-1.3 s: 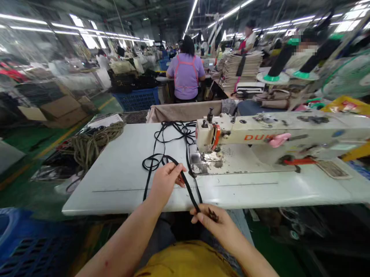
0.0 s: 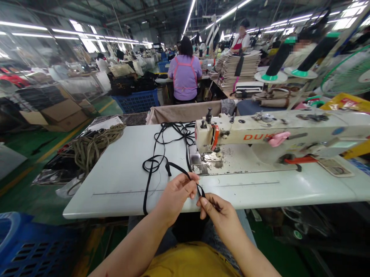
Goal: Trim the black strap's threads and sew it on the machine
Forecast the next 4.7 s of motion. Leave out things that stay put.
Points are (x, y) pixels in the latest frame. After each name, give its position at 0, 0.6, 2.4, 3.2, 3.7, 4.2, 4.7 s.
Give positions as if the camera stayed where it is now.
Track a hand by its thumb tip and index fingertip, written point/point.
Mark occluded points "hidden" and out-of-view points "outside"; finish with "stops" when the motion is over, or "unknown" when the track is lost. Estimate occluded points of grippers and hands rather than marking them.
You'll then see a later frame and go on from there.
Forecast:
long black strap: (185, 172) (188, 175) (183, 177) (189, 176) (176, 178) (176, 179) (182, 180)
thread snips: (215, 206) (216, 199) (226, 198) (213, 197) (232, 214) (251, 225) (235, 222)
left hand: (196, 179)/(198, 179) (202, 185)/(196, 194) (180, 167)/(176, 174) (199, 185)/(194, 191) (161, 158)/(156, 166) (156, 158)/(151, 164) (181, 169)/(177, 175)
right hand: (200, 196)/(200, 210) (204, 194)/(202, 193) (211, 191)/(213, 197) (194, 196)/(199, 202) (216, 215)/(216, 222) (233, 225)/(235, 234) (219, 220)/(213, 213)

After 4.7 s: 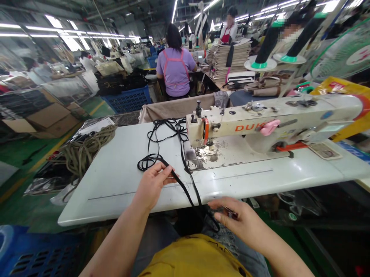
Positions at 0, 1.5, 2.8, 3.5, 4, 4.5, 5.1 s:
long black strap: (176, 177) (177, 176) (180, 177) (177, 170) (179, 168) stops
thread snips: (230, 213) (209, 190) (208, 195) (211, 202) (210, 201) (204, 205) (200, 193)
left hand: (173, 166)/(171, 173) (178, 166)/(177, 174) (180, 166)/(182, 175) (178, 169)/(181, 178) (182, 171)/(184, 182) stops
right hand: (215, 212)/(209, 206) (192, 187)/(195, 193) (189, 196)/(192, 207) (195, 205)/(201, 206) (196, 194)/(194, 192) (201, 200)/(191, 199) (202, 193)/(197, 187)

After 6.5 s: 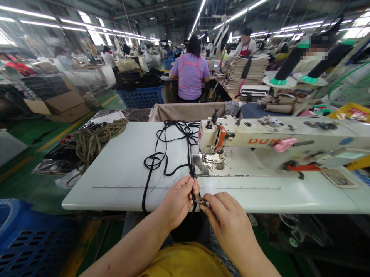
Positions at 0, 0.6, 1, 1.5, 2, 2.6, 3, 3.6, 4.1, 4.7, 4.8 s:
long black strap: (192, 173) (192, 173) (193, 173) (194, 174) (192, 174) (194, 177) (195, 177) (197, 180) (193, 177) (183, 167) (183, 167)
thread snips: (202, 202) (202, 206) (203, 203) (206, 211) (212, 209) (220, 201) (221, 208) (214, 203) (220, 199) stops
left hand: (196, 176)/(195, 188) (198, 177)/(197, 190) (198, 176)/(196, 189) (199, 178)/(198, 192) (197, 176)/(197, 187) (204, 187)/(201, 188) (206, 189)/(203, 191) (206, 193)/(204, 193) (203, 186)/(201, 187) (187, 171)/(186, 173) (187, 170)/(186, 173)
right hand: (206, 203)/(203, 200) (203, 207)/(200, 205) (207, 204)/(203, 201) (203, 209)/(201, 207) (197, 204)/(203, 211) (206, 199)/(206, 199) (211, 199)/(207, 201) (211, 200)/(207, 205) (210, 198)/(213, 205) (207, 194)/(210, 200) (208, 195)/(210, 200)

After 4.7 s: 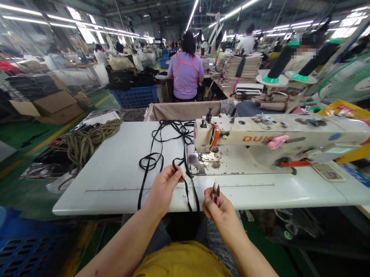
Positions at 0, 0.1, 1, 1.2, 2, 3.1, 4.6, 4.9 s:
long black strap: (178, 167) (178, 167) (179, 171) (177, 172) (174, 171) (174, 174) (190, 174) (195, 178)
thread snips: (216, 195) (217, 195) (206, 215) (206, 214) (207, 198) (213, 205) (218, 204) (221, 204)
left hand: (183, 170)/(182, 172) (182, 170)/(182, 172) (186, 173)/(184, 177) (185, 173)/(182, 179) (182, 171)/(180, 180) (172, 145)/(172, 154) (196, 176)/(193, 181) (205, 185)/(199, 190)
right hand: (203, 193)/(206, 198) (204, 194)/(206, 198) (194, 213)/(196, 226) (194, 211)/(193, 226) (196, 196)/(197, 204) (197, 201)/(195, 206) (206, 197)/(201, 200) (207, 195)/(204, 196)

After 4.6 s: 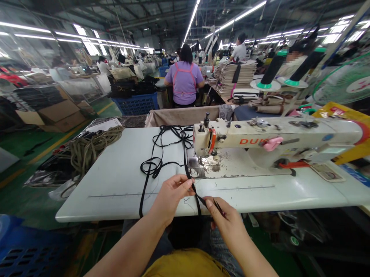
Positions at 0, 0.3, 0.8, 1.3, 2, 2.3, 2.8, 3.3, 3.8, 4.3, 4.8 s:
long black strap: (190, 178) (195, 181) (196, 183) (196, 184) (195, 184) (187, 184) (177, 182) (185, 181) (187, 184) (184, 180) (180, 179)
thread snips: (219, 207) (221, 206) (217, 203) (219, 201) (215, 207) (226, 201) (222, 203) (201, 203) (211, 200) (210, 194) (206, 203)
left hand: (196, 179)/(193, 184) (204, 187)/(199, 193) (208, 193)/(201, 199) (207, 191)/(201, 197) (205, 189)/(200, 196) (191, 178)/(186, 186) (167, 161)/(163, 168) (184, 170)/(178, 176) (192, 177)/(191, 185) (196, 184)/(192, 193) (187, 178)/(186, 188)
right hand: (206, 200)/(201, 204) (207, 198)/(204, 198) (207, 197)/(209, 207) (210, 196)/(209, 205) (208, 199)/(203, 196) (216, 191)/(213, 193) (208, 199)/(209, 202) (192, 199)/(191, 195) (201, 193)/(197, 200) (198, 195)/(199, 204) (196, 201)/(195, 208)

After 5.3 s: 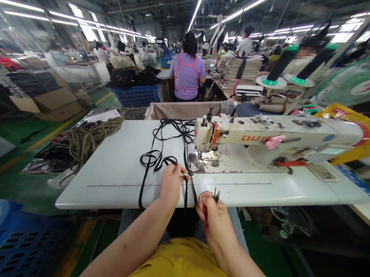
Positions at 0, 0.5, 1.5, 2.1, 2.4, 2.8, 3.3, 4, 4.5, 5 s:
thread snips: (216, 197) (211, 202) (206, 211) (210, 197) (213, 199) (214, 197) (213, 197) (211, 203) (204, 199) (198, 199)
left hand: (176, 157)/(173, 166) (181, 151)/(180, 159) (183, 162)/(182, 170) (191, 174)/(191, 181) (197, 183)/(195, 182) (196, 191)/(190, 193) (192, 192)/(189, 195) (196, 184)/(188, 193) (195, 187)/(191, 196) (196, 186)/(190, 196)
right hand: (201, 200)/(203, 210) (195, 195)/(193, 195) (193, 203)/(191, 214) (194, 194)/(193, 194) (196, 193)/(195, 195) (196, 192)/(197, 194) (197, 193)/(197, 197) (202, 193)/(198, 194) stops

